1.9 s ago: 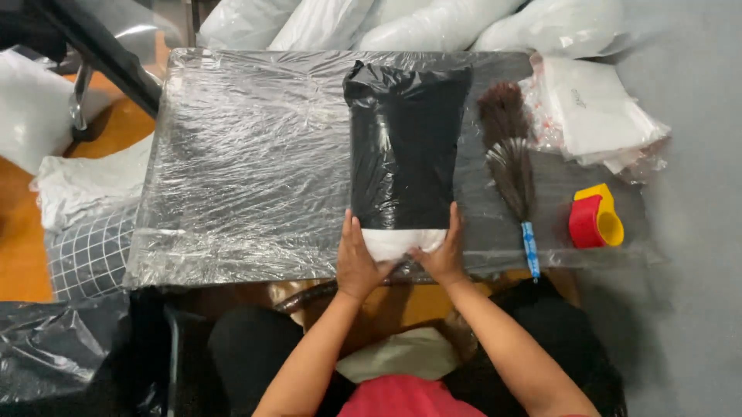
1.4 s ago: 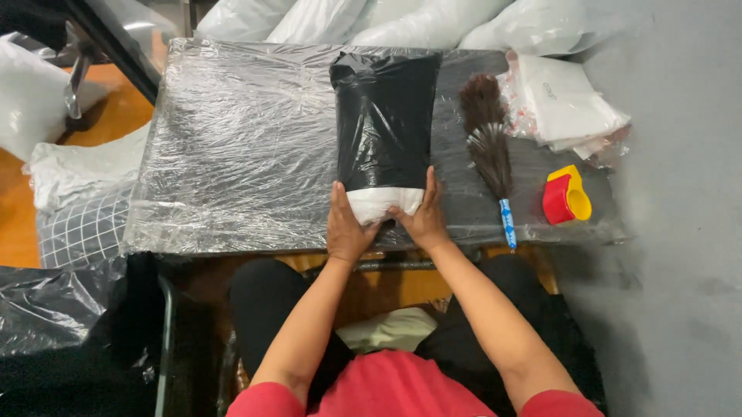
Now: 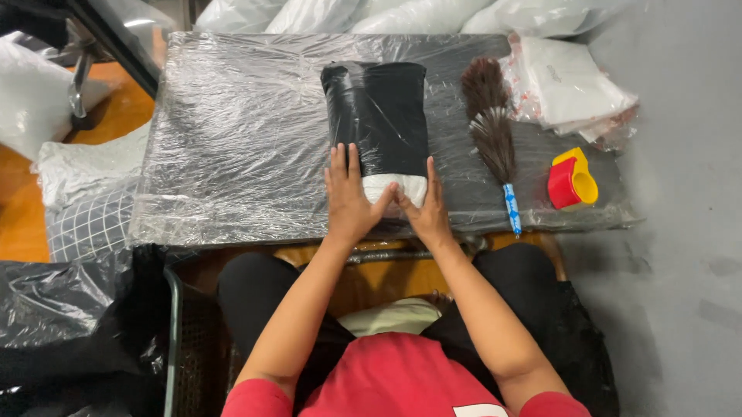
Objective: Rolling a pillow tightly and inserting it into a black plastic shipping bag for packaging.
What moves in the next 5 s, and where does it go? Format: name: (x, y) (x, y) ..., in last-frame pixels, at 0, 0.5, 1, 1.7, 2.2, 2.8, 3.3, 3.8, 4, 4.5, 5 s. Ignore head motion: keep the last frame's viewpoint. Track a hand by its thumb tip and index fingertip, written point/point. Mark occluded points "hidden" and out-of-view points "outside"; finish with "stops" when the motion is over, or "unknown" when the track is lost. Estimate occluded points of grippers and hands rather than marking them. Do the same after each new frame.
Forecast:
rolled white pillow in black plastic bag: (378, 136) (387, 128) (426, 117) (425, 124) (431, 126) (429, 128) (417, 121) (378, 137) (343, 127) stops
black plastic shipping bag: hidden hidden hidden (549, 348) (539, 334) (531, 337) (552, 329) (527, 216) (401, 185) (365, 216) (375, 234)
left hand: (396, 188)/(351, 145) (418, 187)/(414, 155) (413, 174)/(404, 149) (405, 172)/(392, 150) (405, 169)/(393, 146) (404, 167)/(390, 145) (397, 173)/(390, 149) (366, 185)/(367, 152) (285, 189)/(322, 168) (319, 225)/(315, 218) (323, 264)/(318, 264)
right hand: (394, 193)/(429, 156) (400, 206)/(439, 163) (489, 249)/(493, 237) (514, 367)/(523, 382) (534, 358)/(549, 373) (508, 341)/(502, 351) (573, 328)/(566, 329) (434, 270)/(431, 260) (366, 290)/(356, 282) (390, 231)/(389, 212) (415, 197)/(414, 185)

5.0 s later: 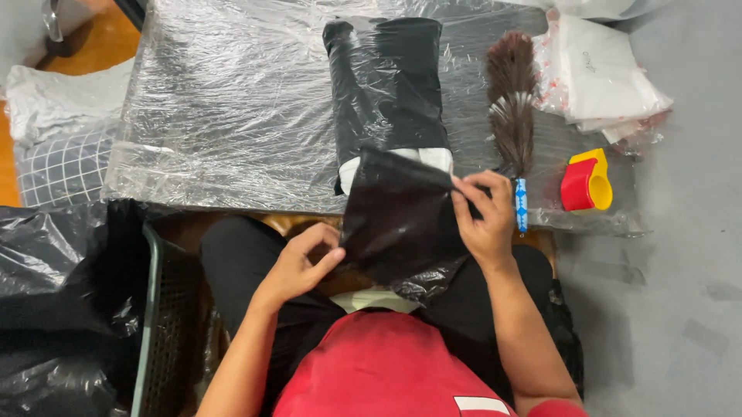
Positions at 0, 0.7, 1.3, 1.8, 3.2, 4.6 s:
black plastic shipping bag: (403, 226) (425, 267) (423, 269) (463, 257) (407, 326) (420, 256)
left hand: (344, 251)/(337, 251) (406, 284)/(426, 279) (377, 244)/(375, 234) (398, 148)/(403, 154) (351, 228)/(354, 232) (349, 182)/(343, 178)
right hand: (451, 192)/(452, 180) (443, 260)/(433, 251) (494, 265)/(492, 252) (513, 117)/(509, 113) (458, 238)/(447, 232) (462, 161)/(461, 165)

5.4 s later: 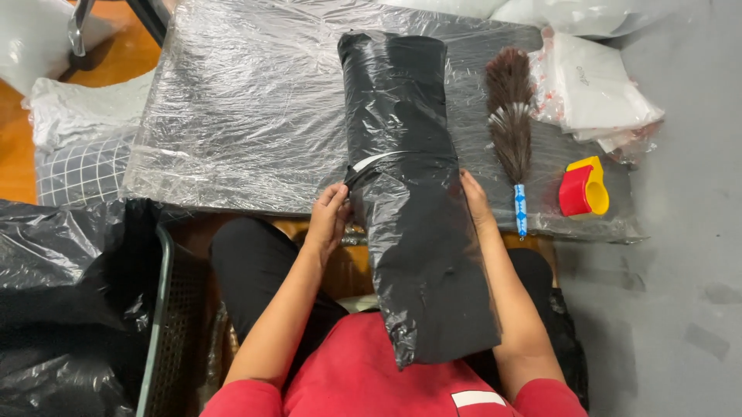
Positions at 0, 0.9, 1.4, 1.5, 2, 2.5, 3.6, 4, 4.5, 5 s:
rolled white pillow in black plastic bag: (398, 118) (393, 86) (396, 99) (397, 106) (396, 157) (392, 151) (390, 147) (390, 150) (392, 150) (380, 144)
black plastic shipping bag: (427, 257) (474, 181) (460, 206) (459, 223) (419, 302) (408, 300) (396, 296) (397, 295) (402, 298) (399, 291)
left hand: (347, 187)/(347, 189) (342, 139)/(346, 144) (345, 151)/(349, 161) (348, 160)/(351, 167) (337, 221)/(339, 216) (339, 226)/(336, 235) (329, 216)/(343, 208) (330, 214)/(335, 214) (332, 208)/(340, 210) (332, 214)/(328, 207)
right hand: (458, 175)/(453, 169) (457, 186)/(451, 180) (473, 246)/(465, 236) (475, 250)/(467, 239) (460, 223)/(451, 211) (457, 230)/(450, 215) (456, 223)/(451, 220) (439, 224)/(441, 212) (445, 226)/(456, 205) (460, 212)/(455, 203)

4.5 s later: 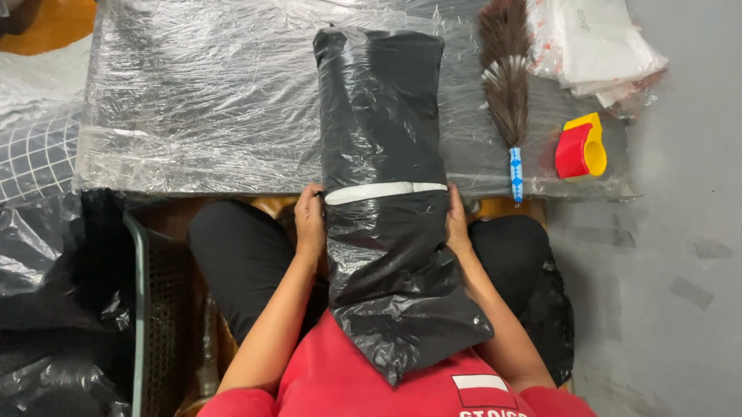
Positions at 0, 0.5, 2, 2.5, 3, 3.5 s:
left hand: (319, 195)/(328, 197) (320, 204)/(315, 196) (328, 205)/(322, 205) (325, 197)/(322, 192) (332, 199)/(330, 200) (334, 180)/(327, 172)
right hand: (437, 207)/(447, 183) (455, 194)/(450, 184) (438, 185)/(441, 186) (431, 187)/(434, 178) (434, 182)/(434, 179) (430, 165)/(431, 161)

